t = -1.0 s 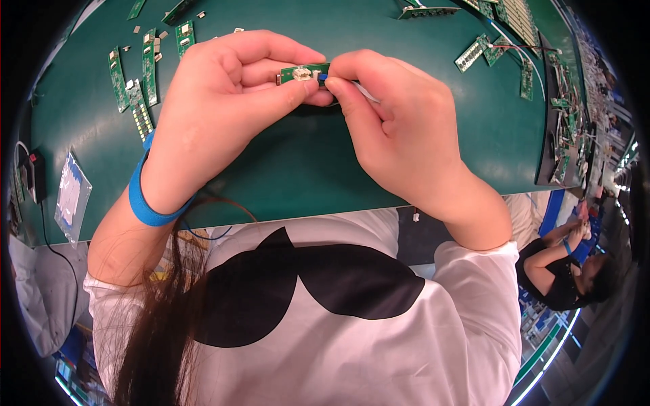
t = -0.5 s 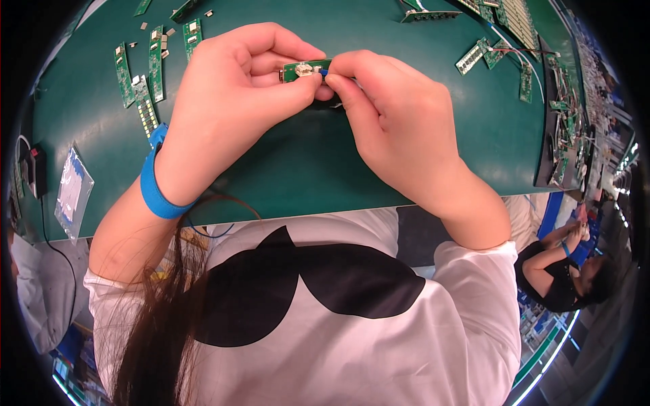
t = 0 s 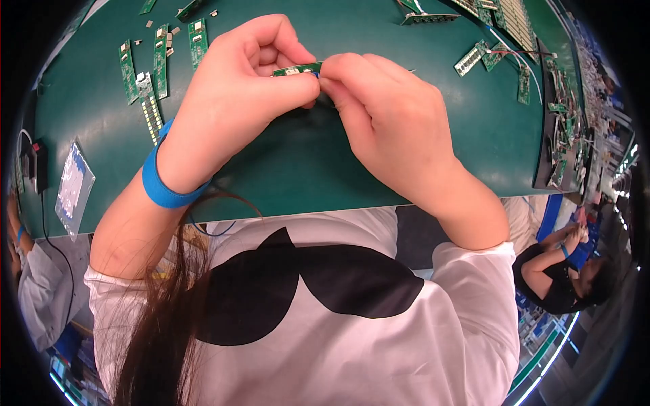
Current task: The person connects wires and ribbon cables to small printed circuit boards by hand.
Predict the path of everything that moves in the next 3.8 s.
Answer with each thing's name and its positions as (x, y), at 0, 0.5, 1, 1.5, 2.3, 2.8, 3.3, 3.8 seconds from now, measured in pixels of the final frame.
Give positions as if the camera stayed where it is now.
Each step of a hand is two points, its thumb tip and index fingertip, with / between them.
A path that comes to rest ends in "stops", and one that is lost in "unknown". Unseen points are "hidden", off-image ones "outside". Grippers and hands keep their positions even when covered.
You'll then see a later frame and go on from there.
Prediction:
green circuit board with USB port: (303, 70) (319, 69) (336, 45) (315, 16) outside (307, 48) (330, 79) (334, 91)
narrow green circuit board: hidden (351, 104) (377, 90) (328, 75) (321, 64) (406, 93) (401, 99) (395, 129)
white ribbon cable with blue ends: (379, 87) (383, 85) (373, 62) (354, 31) (314, 7) (356, 62) (366, 92) (368, 109)
red and black wire with white plug: hidden hidden (427, 140) (380, 137) (417, 13) (452, 37) (399, 69) (372, 81)
left hand: (311, 81)/(303, 66) (315, 84)/(314, 64) (312, 66)/(330, 19) (286, 25)/outside outside (303, 48)/outside (317, 91)/(347, 41) (331, 116)/(363, 54)
right hand: (339, 91)/(344, 90) (351, 76)/(368, 70) (453, 72)/(434, 17) (377, 129)/(364, 36) (401, 31)/(405, 30) (494, 28)/(387, 1) (412, 61)/(405, 68) (366, 89)/(374, 68)

